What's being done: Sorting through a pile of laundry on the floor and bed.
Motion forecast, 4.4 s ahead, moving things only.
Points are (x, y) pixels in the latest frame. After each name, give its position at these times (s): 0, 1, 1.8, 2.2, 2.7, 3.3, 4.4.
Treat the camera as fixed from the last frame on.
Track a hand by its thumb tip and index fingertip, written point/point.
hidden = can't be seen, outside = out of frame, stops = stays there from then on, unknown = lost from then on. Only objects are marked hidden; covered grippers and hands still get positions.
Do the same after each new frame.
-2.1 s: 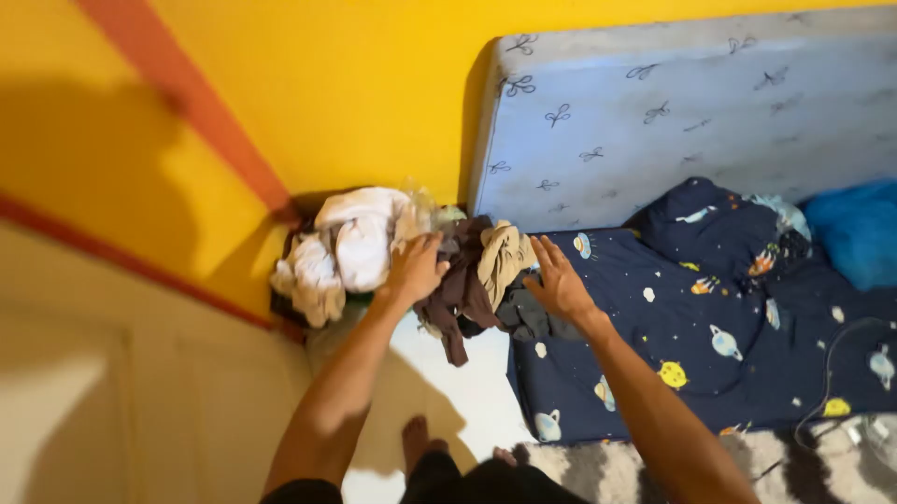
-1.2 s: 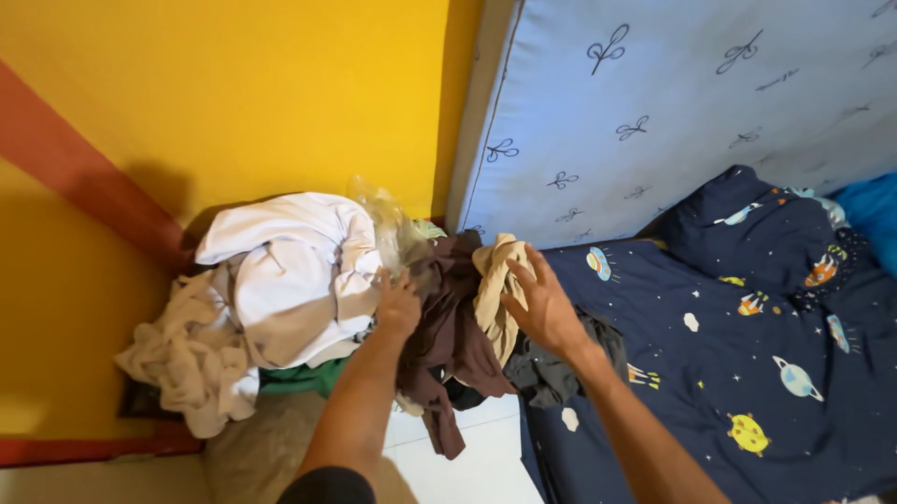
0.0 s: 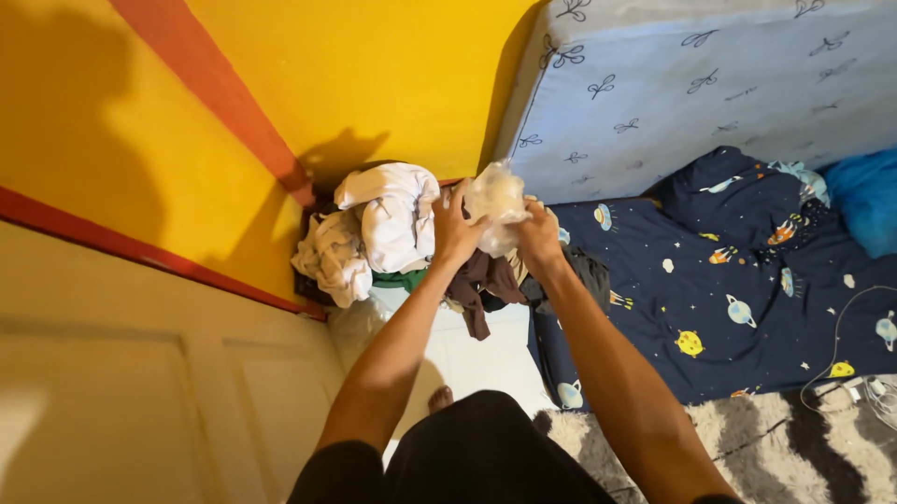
clear plastic bag: (495, 204) (326, 216) (321, 230) stops
tan garment: (552, 224) (552, 224) (552, 224) (544, 245) (555, 246) (594, 237) (579, 250)
left hand: (489, 217)/(465, 181) (326, 245)/(319, 242) (499, 261)/(498, 250) (526, 256)/(528, 239) (548, 229)/(546, 220) (587, 193)/(606, 187) (629, 168)/(657, 144)
right hand: (507, 221)/(506, 202) (414, 260)/(416, 242) (548, 287)/(553, 263) (570, 283)/(576, 266) (570, 293)/(578, 279) (634, 206)/(632, 190) (639, 238)/(639, 234)

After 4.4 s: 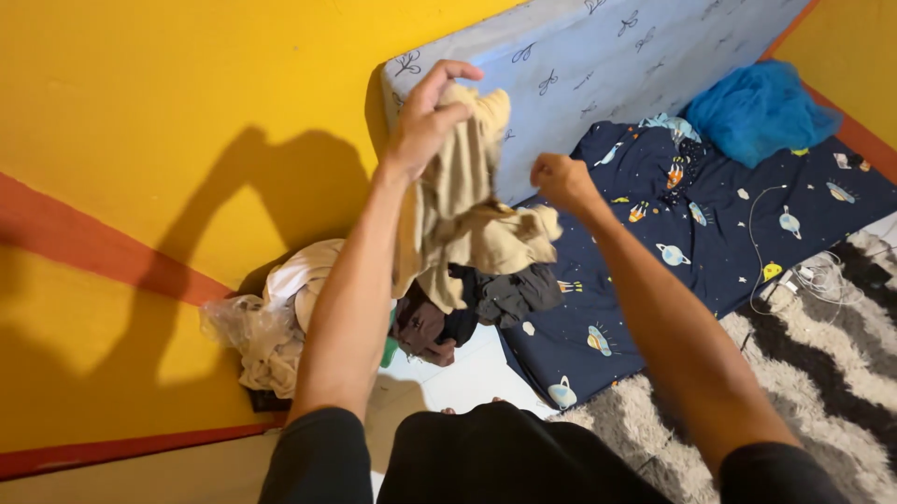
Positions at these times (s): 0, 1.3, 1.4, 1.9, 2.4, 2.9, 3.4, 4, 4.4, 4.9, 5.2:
tan garment: (462, 203) (703, 382) (695, 400) (591, 410) stops
dark grey garment: (519, 294) (519, 294) (519, 294) (519, 294) (519, 294) (516, 274) (496, 267) (514, 233) (566, 289) (636, 385) (594, 423)
left hand: (468, 115)/(479, 85) (738, 340)/(765, 317) (696, 322)/(715, 316) (562, 249)/(563, 248) (477, 259)/(479, 260) (473, 271)/(475, 268) (487, 261)/(487, 245) (568, 179)/(574, 161) (561, 230)/(565, 222) (674, 331)/(684, 321) (598, 292)/(603, 285)
right hand: (530, 181)/(530, 178) (771, 378)/(804, 363) (774, 403)/(796, 388) (615, 303)/(619, 288) (520, 287)/(520, 271) (480, 300)/(480, 282) (511, 233)/(508, 233) (542, 212)/(568, 149) (666, 250)/(675, 239) (714, 374)/(716, 357) (672, 391)/(676, 381)

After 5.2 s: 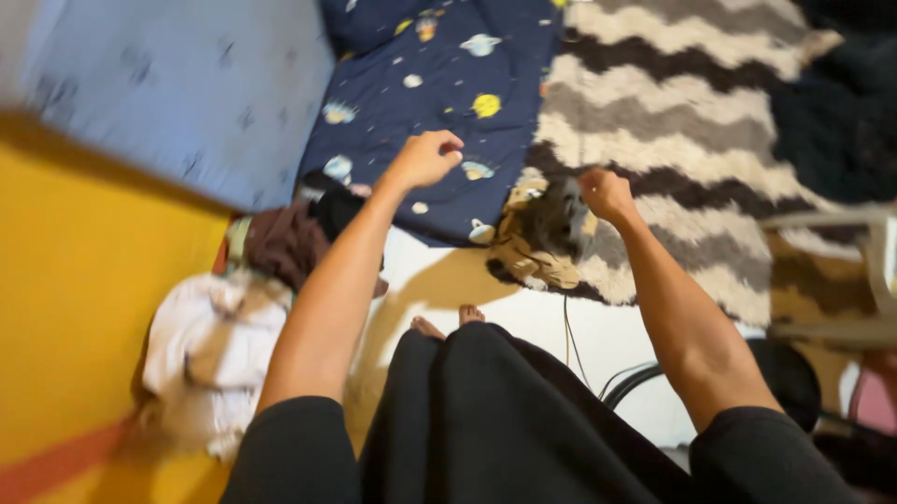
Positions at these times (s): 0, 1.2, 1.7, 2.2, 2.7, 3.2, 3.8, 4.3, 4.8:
reddish-brown garment: (287, 244) (287, 244) (288, 259) (294, 224) (328, 182) (257, 106) (314, 196) (407, 103) (578, 166)
left hand: (459, 158)/(459, 146) (312, 282)/(309, 279) (342, 245)/(338, 241) (312, 270)/(268, 284) (215, 166)/(223, 157) outside (255, 99)/(255, 66) outside (532, 153)/(525, 139)
right hand: (582, 188)/(579, 177) (339, 255)/(333, 251) (342, 245)/(343, 244) (284, 178)/(246, 174) (355, 9)/outside (256, 186)/(275, 104) (284, 70)/(262, 2) (492, 91)/(489, 94) (627, 54)/(626, 63)

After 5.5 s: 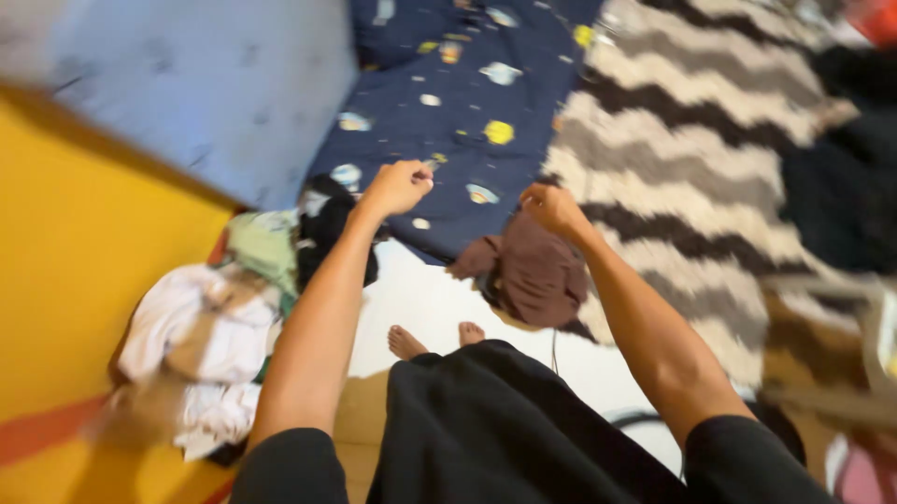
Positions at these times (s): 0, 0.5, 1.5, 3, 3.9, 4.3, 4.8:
black garment: (329, 231) (329, 231) (340, 244) (406, 177) (529, 289) stops
left hand: (430, 183)/(429, 175) (290, 247)/(293, 244) (304, 270)/(304, 266) (335, 89)/(335, 91) (479, 171)/(480, 166) (304, 203)/(302, 202) (278, 286)/(281, 284)
right hand: (532, 200)/(527, 195) (383, 223)/(378, 216) (351, 242)/(352, 245) (418, 114)/(413, 105) (534, 210)/(541, 206) (416, 226)/(410, 215) (355, 255)/(351, 253)

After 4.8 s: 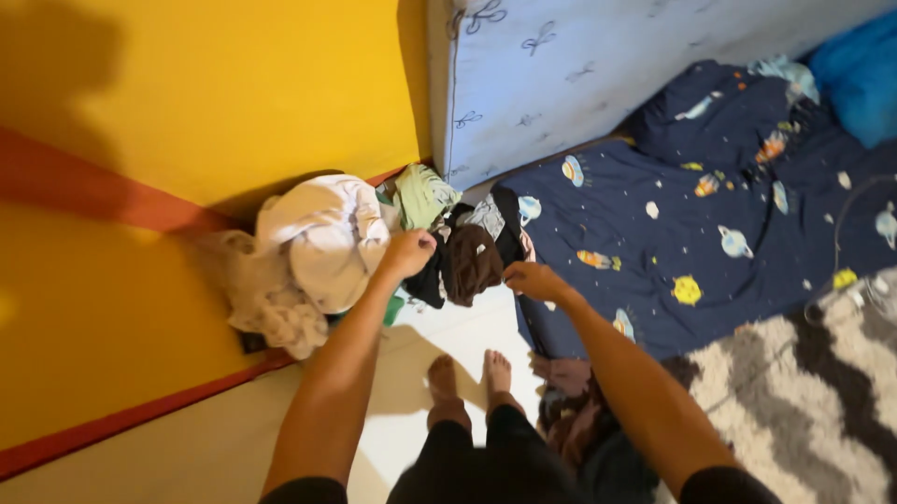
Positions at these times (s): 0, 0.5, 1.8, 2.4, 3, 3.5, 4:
small black garment: (425, 280) (423, 248) (591, 217) (681, 337) (715, 314) (637, 390) (656, 376)
cream striped garment: hidden hidden (476, 256) (607, 289) (585, 302) outside (605, 300)
left hand: (431, 246)/(433, 245) (441, 269)/(438, 257) (525, 194)/(535, 171) (650, 242)/(676, 249) (616, 286)/(627, 261) (558, 23)/(570, 36) (704, 284)/(709, 273)
right hand: (508, 284)/(506, 277) (468, 258)/(467, 256) (657, 223)/(633, 231) (717, 361)/(704, 349) (797, 284)/(774, 287) (686, 340)/(682, 333) (704, 338)/(773, 302)

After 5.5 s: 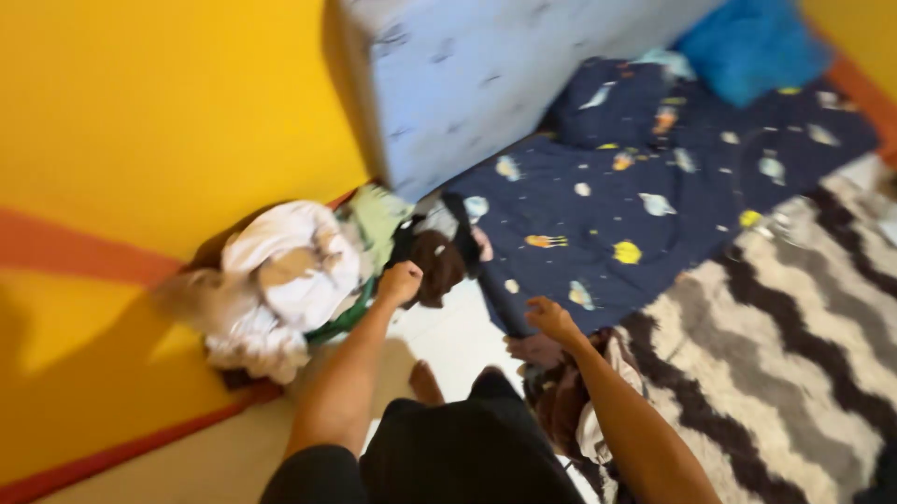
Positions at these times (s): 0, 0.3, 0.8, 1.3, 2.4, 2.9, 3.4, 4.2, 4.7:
dark brown garment: (437, 266) (437, 266) (426, 270) (408, 257) (580, 297) (672, 413) (575, 387) (575, 387) hidden
left hand: (421, 278)/(423, 278) (404, 302)/(404, 301) (415, 275)/(416, 272) (413, 258)/(395, 250) (609, 259)/(624, 243) (731, 396)/(758, 379) (614, 317)/(622, 307) (409, 240)/(412, 238) (429, 236)/(430, 234)
right hand: (526, 314)/(529, 303) (459, 306)/(457, 296) (434, 272)/(448, 259) (423, 254)/(416, 251) (638, 291)/(643, 234) (743, 414)/(759, 406) (652, 374)/(653, 372) (482, 273)/(483, 261) (458, 241)/(458, 228)

